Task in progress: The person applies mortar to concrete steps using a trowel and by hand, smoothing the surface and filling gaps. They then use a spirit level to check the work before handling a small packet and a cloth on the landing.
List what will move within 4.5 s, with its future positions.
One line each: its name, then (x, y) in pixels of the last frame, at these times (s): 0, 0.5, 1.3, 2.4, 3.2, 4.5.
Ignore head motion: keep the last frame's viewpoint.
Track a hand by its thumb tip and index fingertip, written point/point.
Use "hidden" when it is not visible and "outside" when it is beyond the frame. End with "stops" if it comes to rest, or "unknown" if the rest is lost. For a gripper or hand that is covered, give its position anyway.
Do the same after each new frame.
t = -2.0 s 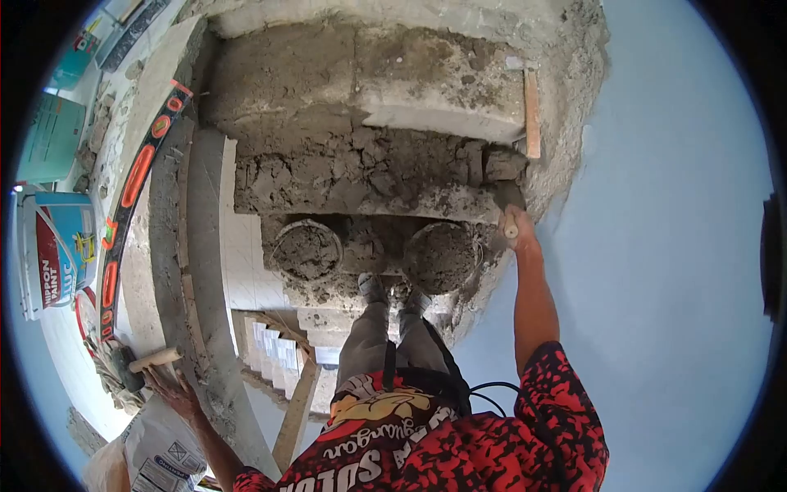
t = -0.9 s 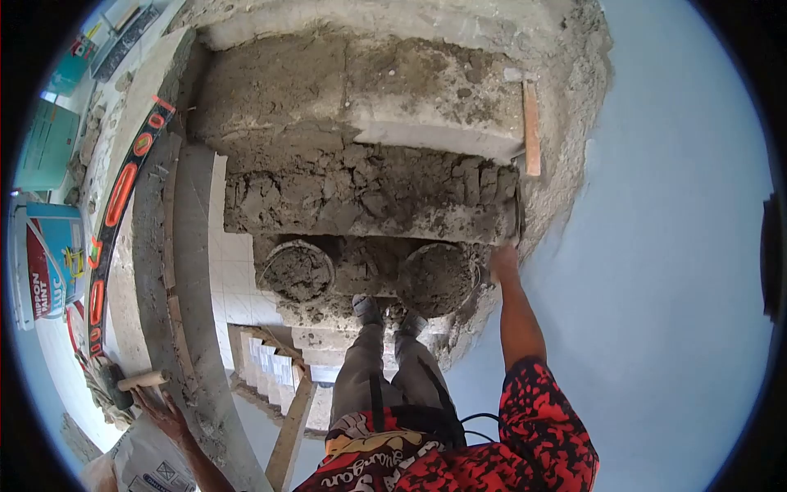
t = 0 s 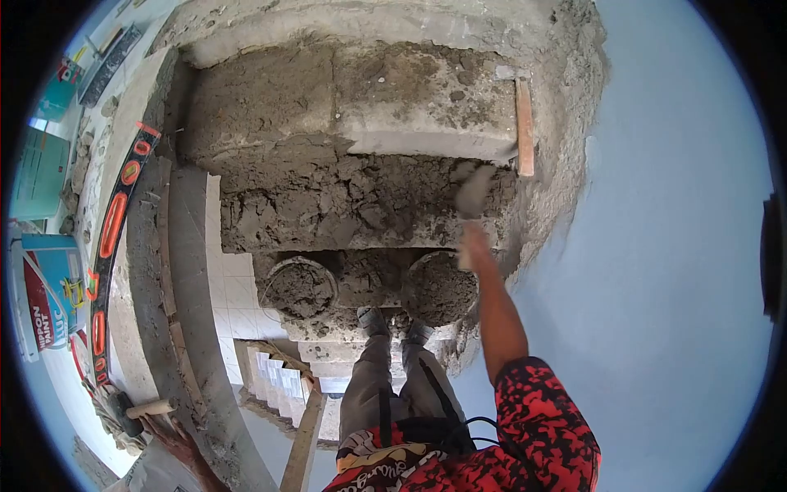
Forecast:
steel trowel with wooden handle: (472, 207) (497, 215) (486, 213) (392, 202) (245, 291) (392, 216)
right hand: (472, 227)/(467, 231) (492, 233)/(493, 237) (465, 249)/(473, 248) (399, 222)/(409, 216) (254, 304)/(266, 295) (388, 237)/(393, 234)

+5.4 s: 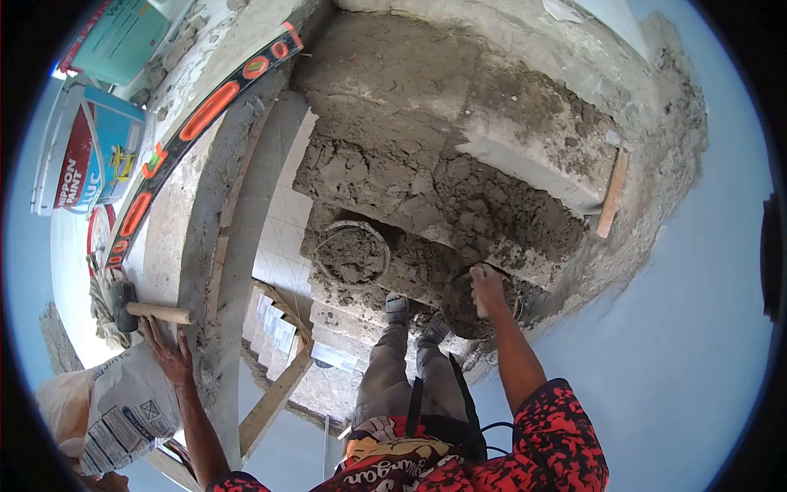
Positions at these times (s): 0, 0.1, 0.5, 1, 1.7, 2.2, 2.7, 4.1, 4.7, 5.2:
steel trowel with wooden handle: (473, 252) (472, 255) (494, 255) (499, 272) (489, 285) (497, 315) (515, 361) (577, 279) (586, 256) (544, 293)
left hand: (179, 331)/(150, 317) (180, 331)/(151, 317) (177, 330)/(150, 316) (178, 331)/(150, 318) (180, 332)/(149, 320) (179, 334)/(150, 320) (410, 343)/(402, 325) (347, 397)/(346, 391) (356, 393)/(351, 383) (367, 401)/(357, 393)
right hand: (474, 269)/(476, 270) (471, 272)/(472, 272) (496, 270)/(497, 273) (502, 279)/(504, 287) (496, 287)/(495, 291) (503, 313)/(504, 316) (503, 359)/(509, 353) (553, 285)/(543, 294) (574, 259)/(566, 261) (535, 298)/(538, 294)

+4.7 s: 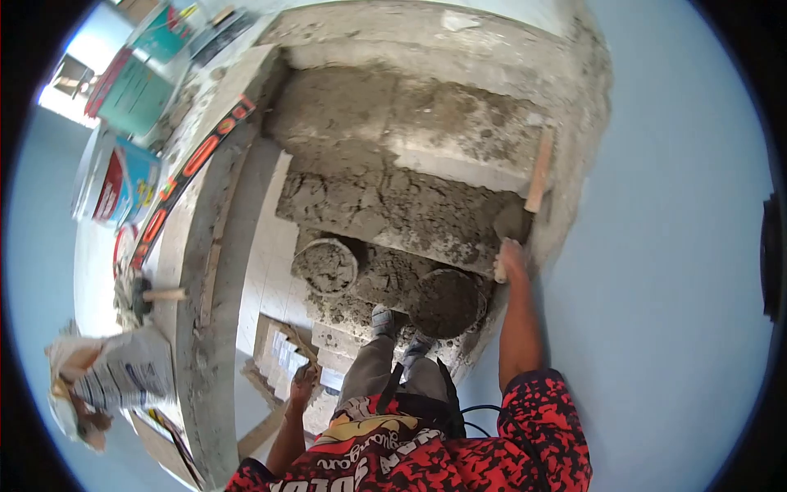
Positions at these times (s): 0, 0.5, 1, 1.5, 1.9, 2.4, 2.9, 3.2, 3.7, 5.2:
steel trowel with wooden handle: (509, 229) (487, 277) (473, 282) (458, 246) (398, 191) (423, 198) (417, 212) (384, 232) (384, 232) hidden
rubber mallet with wooden handle: (153, 295) (153, 295) (153, 295) (153, 295) (153, 295) (153, 295) (153, 295) (153, 295) (153, 295) (151, 236)
left hand: (312, 370)/(312, 364) (323, 379)/(319, 375) (194, 344)/(173, 342) (175, 330)/(163, 319) (177, 327)/(165, 316) (179, 326)/(168, 319) (177, 330)/(165, 322) (173, 329)/(162, 322) (169, 355)/(173, 333) (137, 240)/(132, 238)
right hand: (507, 238)/(504, 243) (486, 286)/(493, 284) (475, 292)/(478, 292) (471, 270)/(478, 259) (433, 218)/(442, 207) (462, 226)/(473, 219) (443, 227)/(450, 220) (327, 319)/(330, 301) (183, 373)/(170, 355) (182, 202)/(170, 197)

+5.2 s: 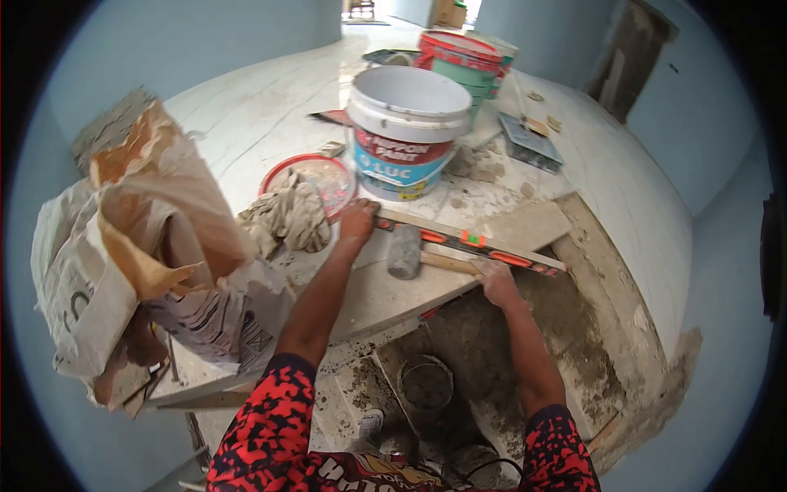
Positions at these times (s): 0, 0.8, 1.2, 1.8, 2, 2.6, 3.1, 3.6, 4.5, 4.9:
rubber mallet with wooden handle: (425, 257) (433, 243) stops
crumpled beige cloth: (287, 215) (287, 215) (275, 218) (338, 133) (331, 152) (299, 157) (311, 179) stops
small red packet: hidden hidden hidden (324, 167) (306, 215) (306, 215) (323, 238) (374, 299) (358, 260) (307, 250)
left hand: (382, 220)/(377, 209) (368, 303)/(355, 280) (366, 308)/(353, 283) (368, 300)/(358, 282) (368, 301)/(358, 283) (367, 301)/(357, 284) (363, 299)/(335, 277) (379, 321)/(362, 285) (375, 309)/(353, 280) (368, 306)/(362, 288)
right hand: (478, 278)/(474, 260) (367, 238)/(355, 218) (281, 215)/(274, 203) (357, 64)/(352, 64) (316, 71)/(323, 70) (303, 177)/(308, 161) (350, 261)/(346, 233) (397, 313)/(387, 287) (369, 273)/(364, 242) (306, 246)/(312, 217)

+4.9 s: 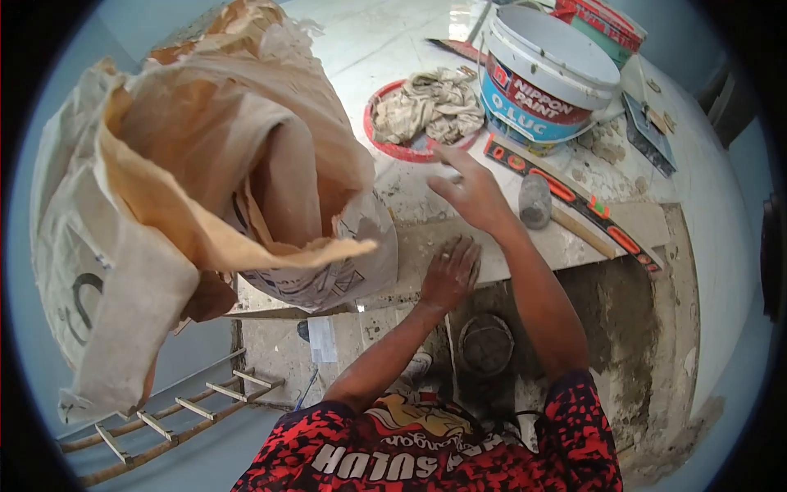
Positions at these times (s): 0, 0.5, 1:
small red packet: (422, 186) (355, 160) (355, 160)
left hand: (476, 265)/(476, 244) (488, 276)/(493, 257) (563, 438)/(567, 443)
right hand: (435, 186)/(444, 153) (506, 425)/(511, 422) (543, 442)/(554, 422)

